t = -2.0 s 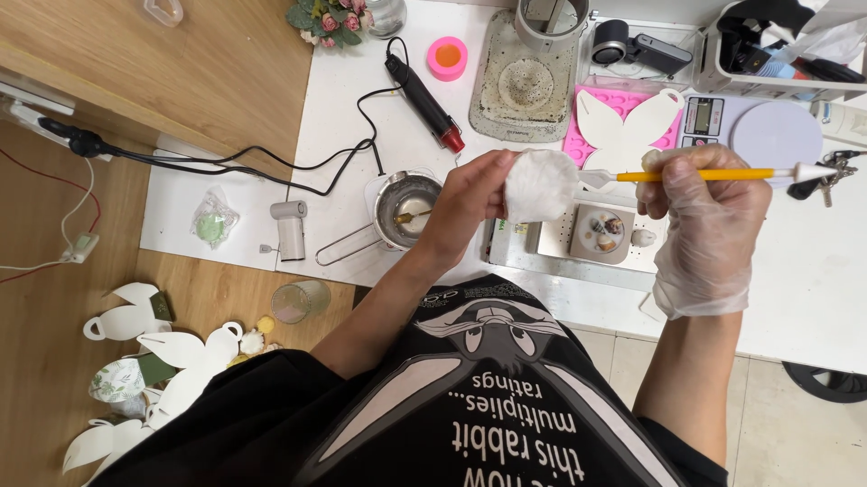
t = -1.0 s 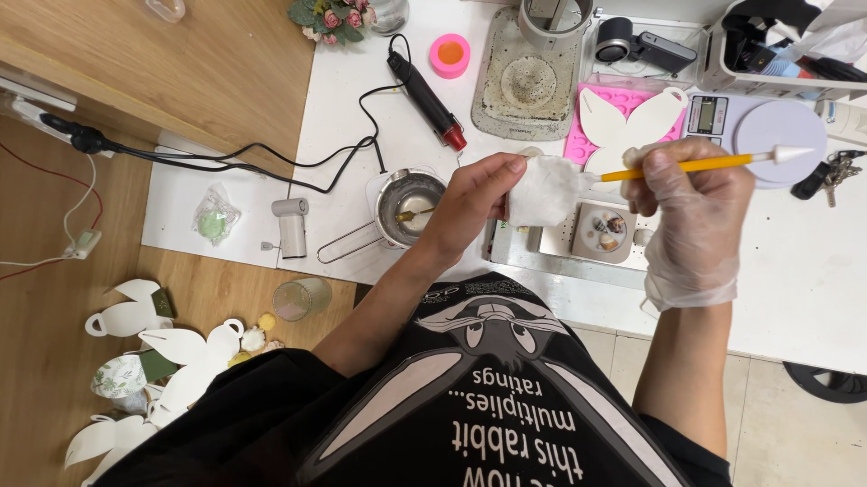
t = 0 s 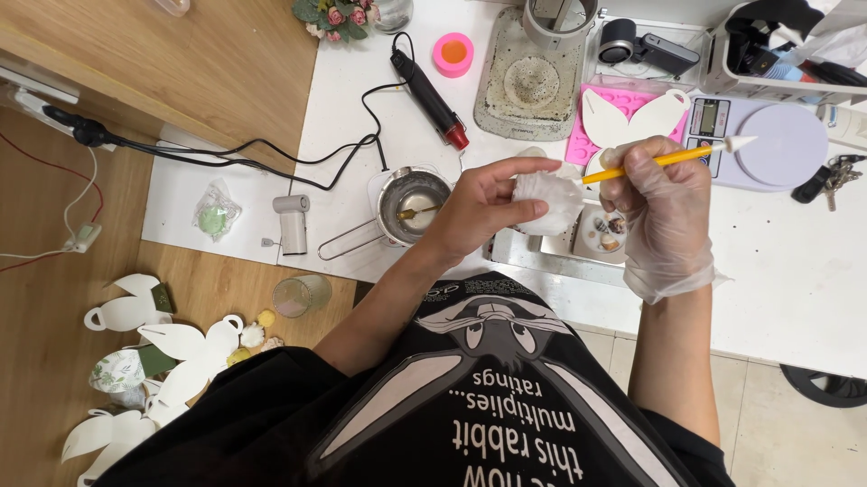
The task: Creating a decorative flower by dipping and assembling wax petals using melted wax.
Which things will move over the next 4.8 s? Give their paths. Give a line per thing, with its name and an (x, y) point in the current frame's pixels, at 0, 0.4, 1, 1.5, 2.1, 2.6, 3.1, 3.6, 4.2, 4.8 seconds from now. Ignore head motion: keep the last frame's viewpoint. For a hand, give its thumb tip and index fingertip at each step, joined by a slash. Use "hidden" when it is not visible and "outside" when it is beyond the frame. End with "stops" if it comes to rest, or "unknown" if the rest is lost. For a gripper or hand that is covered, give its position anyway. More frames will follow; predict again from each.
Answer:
yellow-handled sculpting tool: (660, 161) (728, 170) (593, 183) (642, 188) (747, 308) (824, 397) outside outside outside outside
thin white wax petal: (549, 202) (537, 191) (530, 196) (567, 188) (697, 282) (779, 356) (811, 333) outside outside outside
white silicone petal mold: (545, 207) (534, 198) (526, 204) (508, 194) (410, 170) (396, 162) (390, 163) (382, 164) stops
white wax flower: hidden hidden (735, 272) (735, 272) (735, 272) (735, 272) (735, 272) (735, 272) (703, 270) (761, 239)
left hand: (543, 209)/(556, 165) (530, 198)/(535, 164) (527, 201)/(535, 168) (493, 174)/(517, 165) (400, 172)/(403, 157) (387, 161)/(382, 143) (423, 135)/(420, 131) (573, 180)/(578, 173) (713, 292)/(674, 265) (743, 268)/(729, 229)
right hand: (637, 149)/(623, 162) (687, 153)/(672, 156) (548, 188)/(554, 191) (599, 172)/(600, 178) (725, 270)/(719, 279) (817, 354)/(803, 355) (844, 328)/(835, 325) outside outside outside

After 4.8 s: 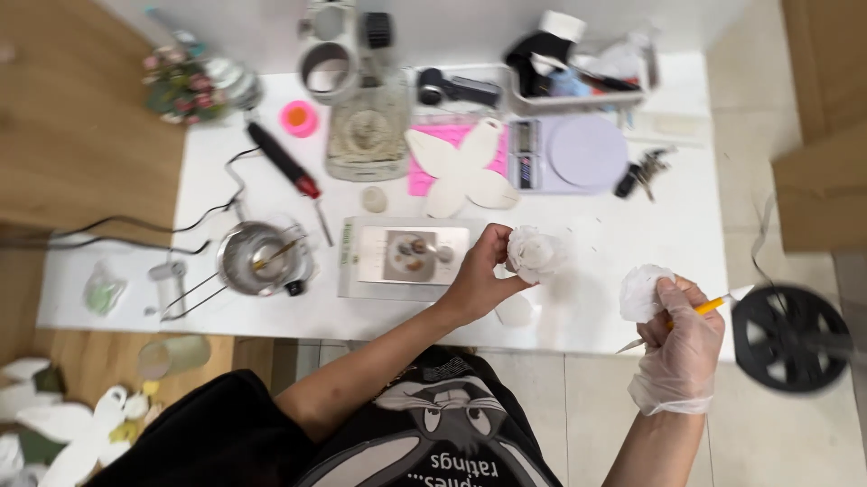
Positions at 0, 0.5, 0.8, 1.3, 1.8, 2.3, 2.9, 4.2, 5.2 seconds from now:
yellow-handled sculpting tool: (694, 313) (452, 239) (381, 234) (362, 236) (320, 241) (334, 248) (338, 248) (339, 271) (294, 258)
thin white wax petal: (645, 292) (406, 248) (339, 248) (316, 244) (282, 245) (287, 240) (294, 241) hidden hidden
white wax flower: (534, 253) (306, 242) (248, 248) (240, 241) (241, 245) (240, 245) (247, 252) (249, 251) (233, 241)
left hand: (537, 281)/(520, 246) (350, 268)/(345, 242) (269, 274)/(284, 226) (260, 270)/(268, 218) (275, 269)/(267, 233) (279, 269)/(254, 233) (284, 277)/(259, 248) (281, 266)/(224, 252) (247, 249)/(286, 228)
right hand: (666, 280)/(657, 279) (417, 225)/(416, 232) (346, 223)/(348, 226) (324, 227)/(331, 228) (283, 225)/(292, 228) (287, 240)/(290, 219) (290, 242)/(295, 239) (299, 271)/(297, 254) (248, 267)/(240, 222)

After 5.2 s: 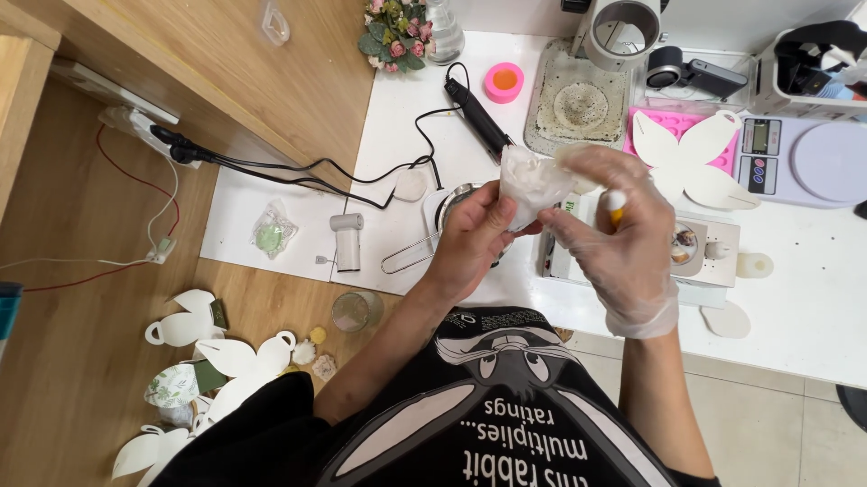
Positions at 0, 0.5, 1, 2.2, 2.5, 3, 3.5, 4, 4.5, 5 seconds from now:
yellow-handled sculpting tool: (616, 214) (595, 250) (610, 240) (598, 218) (606, 217) (608, 220) (584, 233) (579, 233) (597, 225) (606, 220)
white wax flower: (532, 185) (541, 180) (532, 186) (531, 175) (529, 179) (524, 187) (523, 189) (522, 201) stops
left hand: (505, 198)/(532, 184) (520, 210)/(539, 169) (512, 201)/(540, 182) (510, 205)/(532, 177) (507, 208)/(536, 179) (509, 214)/(521, 178) (515, 220)/(493, 176) (520, 237)/(492, 198) (511, 223)/(479, 188) (519, 223)/(483, 190)
right hand: (540, 215)/(567, 165) (550, 209)/(565, 202) (543, 202)/(590, 159) (531, 216)/(560, 162) (537, 216)/(562, 172) (542, 222)/(563, 184) (533, 228)/(534, 208) (531, 234)/(530, 203) (561, 229)/(539, 190) (575, 200)/(559, 200)

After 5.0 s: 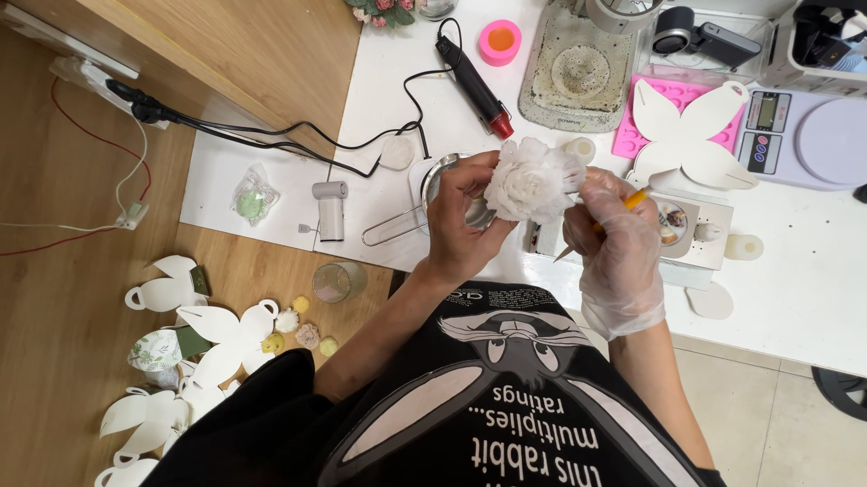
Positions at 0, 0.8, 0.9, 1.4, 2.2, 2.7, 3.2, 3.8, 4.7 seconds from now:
yellow-handled sculpting tool: (623, 207) (639, 188) (640, 186) (650, 186) (616, 192) (611, 185) (555, 181) (568, 183) (642, 201)
white wax flower: (534, 181) (545, 183) (545, 181) (548, 177) (523, 177) (487, 166) (430, 182) (434, 179) (464, 177)
thin gold-handled brush: hidden hidden hidden hidden hidden (529, 188) (499, 191) (514, 185) (556, 172)
left hand: (526, 207)/(490, 172) (530, 221)/(502, 181) (533, 223)/(504, 182) (537, 209)/(507, 182) (542, 215)/(519, 158) (511, 202)/(503, 165) (452, 195)/(448, 170) (444, 195)/(442, 171) (469, 194)/(467, 170)
right hand: (590, 185)/(572, 184) (593, 168)/(585, 176) (594, 166)/(584, 174) (624, 162)/(583, 161) (579, 187)/(553, 158) (579, 178)/(577, 165) (529, 182)/(548, 194) (547, 173)/(554, 185) (607, 174)/(616, 197)

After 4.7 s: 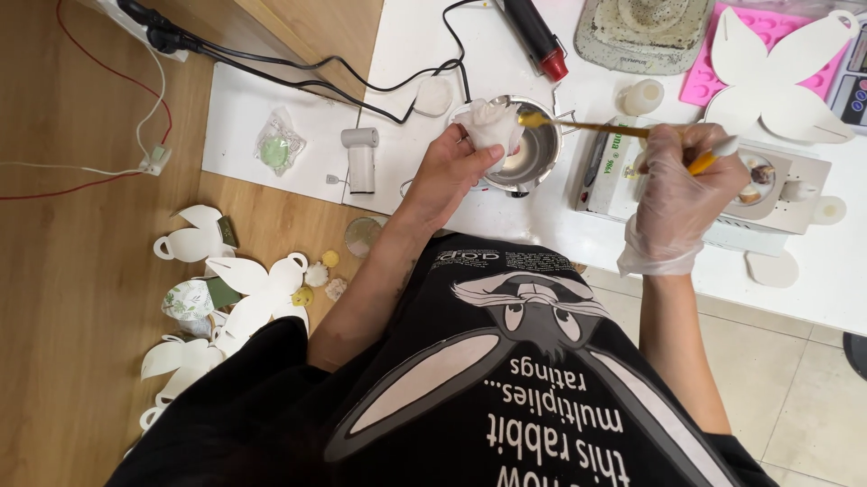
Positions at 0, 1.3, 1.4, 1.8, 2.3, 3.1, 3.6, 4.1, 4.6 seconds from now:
yellow-handled sculpting tool: (699, 165) (540, 188) (543, 188) (561, 195) (588, 196) (596, 193) (622, 155) (595, 130) (710, 137)
white wax flower: (492, 129) (505, 110) (504, 109) (530, 120) (554, 135) (535, 137) (489, 129) (479, 146) (496, 157)
thin gold-handled brush: (603, 127) (571, 140) (571, 140) (571, 140) (571, 140) (571, 140) (571, 140) (529, 145) (580, 123)
left hand: (496, 149)/(494, 121) (521, 149)/(509, 104) (522, 150)/(511, 105) (537, 163)/(510, 126) (537, 171)/(524, 111) (534, 179)/(534, 127) (483, 162)/(487, 120) (473, 166)/(479, 137) (492, 164)/(500, 147)
right hand: (660, 130)/(668, 159) (524, 197)/(546, 104) (525, 202)/(544, 105) (510, 196)/(551, 130) (529, 173)/(570, 124) (530, 192)/(562, 138) (588, 159)/(609, 132) (564, 135)/(569, 144) (661, 127)/(656, 130)

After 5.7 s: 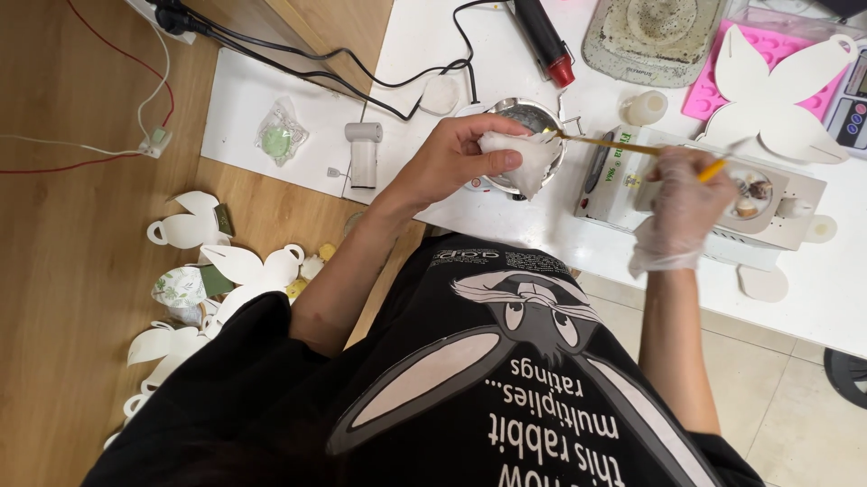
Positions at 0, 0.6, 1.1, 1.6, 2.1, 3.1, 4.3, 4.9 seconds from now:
yellow-handled sculpting tool: (710, 172) (606, 162) (590, 158) (593, 168) (603, 168) (640, 156) (758, 105) (814, 84)
white wax flower: (522, 158) (529, 149) (533, 121) (557, 118) (571, 112) (592, 76) (618, 95) (616, 90)
thin gold-handled brush: (616, 145) (567, 164) hidden hidden hidden (585, 180) stops
left hand: (518, 162)/(529, 136) (496, 141)/(521, 124) (485, 128)/(524, 109) (506, 123)/(538, 100) (536, 128)/(553, 93) (568, 130)/(566, 73) (593, 149)/(591, 84) (586, 134)/(592, 77)
right hand: (666, 152)/(661, 158) (579, 161)/(579, 170) (526, 179)/(539, 132) (528, 157)/(551, 121) (540, 144)/(561, 113) (569, 135)/(592, 88) (669, 89)/(679, 77) (669, 86)/(694, 70)

